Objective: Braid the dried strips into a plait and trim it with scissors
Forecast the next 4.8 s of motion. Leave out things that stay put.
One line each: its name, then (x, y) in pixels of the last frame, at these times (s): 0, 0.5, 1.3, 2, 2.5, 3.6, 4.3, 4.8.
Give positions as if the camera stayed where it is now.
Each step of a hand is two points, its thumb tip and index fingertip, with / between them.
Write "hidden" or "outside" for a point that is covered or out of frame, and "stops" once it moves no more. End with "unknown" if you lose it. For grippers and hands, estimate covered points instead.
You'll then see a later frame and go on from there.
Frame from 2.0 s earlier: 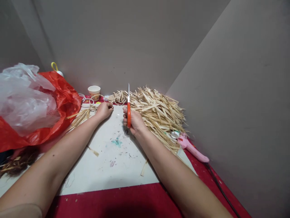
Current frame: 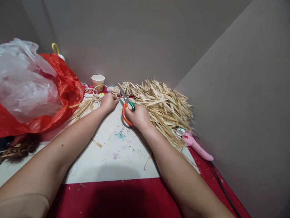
scissors with orange and green handles: (126, 105) (125, 110) (128, 102) (124, 108) (126, 107) (124, 108) (123, 108) (127, 99)

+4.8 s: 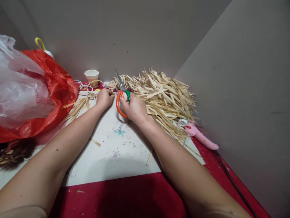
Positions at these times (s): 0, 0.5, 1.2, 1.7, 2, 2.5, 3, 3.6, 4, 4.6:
scissors with orange and green handles: (123, 94) (121, 104) (125, 94) (129, 95) (136, 100) (138, 79) (126, 66) (127, 76) (123, 86) (118, 87)
left hand: (114, 96)/(114, 97) (114, 96)/(114, 97) (113, 96)/(114, 97) (110, 94)/(113, 92) (119, 90)/(128, 79) (127, 83)/(126, 81) (146, 84)/(143, 90) (114, 97)/(114, 96) (113, 97)/(114, 97) (112, 98)/(115, 98)
right hand: (120, 99)/(126, 102) (120, 103)/(126, 106) (124, 97)/(129, 103) (127, 96)/(133, 104) (128, 92)/(131, 102) (165, 72)/(162, 76) (131, 92)/(128, 91) (135, 88)/(137, 96) (127, 97)/(126, 98) (123, 99)/(121, 100)

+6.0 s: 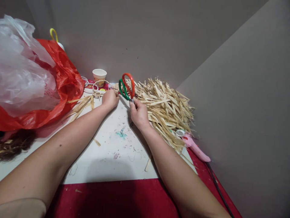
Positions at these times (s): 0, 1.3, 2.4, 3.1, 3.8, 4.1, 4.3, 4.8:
scissors with orange and green handles: (128, 90) (127, 91) (136, 81) (135, 83) (136, 84) (137, 82) (130, 90) (138, 80)
right hand: (131, 102)/(129, 105) (132, 101)/(130, 105) (136, 99)/(134, 104) stops

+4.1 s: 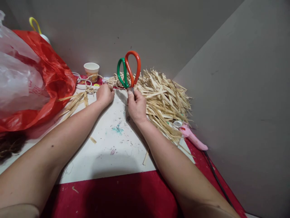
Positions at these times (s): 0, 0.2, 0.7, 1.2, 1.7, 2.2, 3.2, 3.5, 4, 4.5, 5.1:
scissors with orange and green handles: (129, 74) (123, 83) (130, 72) (125, 79) (135, 69) (120, 84) (123, 83) (137, 71) (137, 76) (135, 76) (124, 83)
right hand: (128, 92)/(128, 99) (127, 95)/(127, 100) (129, 93)/(127, 99) (128, 94)/(127, 99) (132, 91)/(131, 98) (126, 95)/(126, 101) (128, 95)/(127, 100) (136, 89)/(136, 97) (136, 90)/(134, 96) (133, 91)/(131, 96) (128, 94)/(126, 98)

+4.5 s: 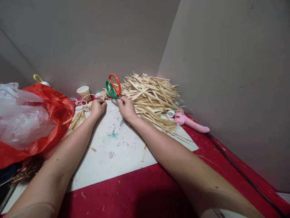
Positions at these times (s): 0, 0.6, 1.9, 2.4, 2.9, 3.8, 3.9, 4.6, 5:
scissors with orange and green handles: (115, 89) (109, 97) (107, 97) (105, 91) (110, 87) (108, 96) (107, 90) (108, 90) (109, 88)
right hand: (118, 100)/(118, 104) (115, 104)/(114, 108) (114, 104)/(113, 107) (113, 103)/(112, 106) (114, 100)/(113, 104) (113, 104)/(113, 107) stops

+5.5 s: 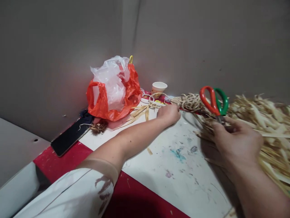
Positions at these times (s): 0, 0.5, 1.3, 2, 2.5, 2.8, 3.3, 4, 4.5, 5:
scissors with orange and green handles: (216, 105) (210, 114) (219, 114) (230, 118) stops
left hand: (177, 113)/(177, 114) (175, 113)/(177, 114) (175, 111)/(177, 112) (179, 111)/(178, 111) (179, 111)/(179, 110) (180, 109)/(182, 109) outside (227, 126)/(238, 126) (225, 67)/(237, 69) outside
right hand: (215, 123)/(216, 118) (223, 132)/(228, 121) (223, 130)/(221, 129) (233, 90)/(224, 95) (253, 92)/(246, 98) (243, 88)/(238, 95) outside outside (168, 152)/(164, 151) (143, 154)/(143, 166)

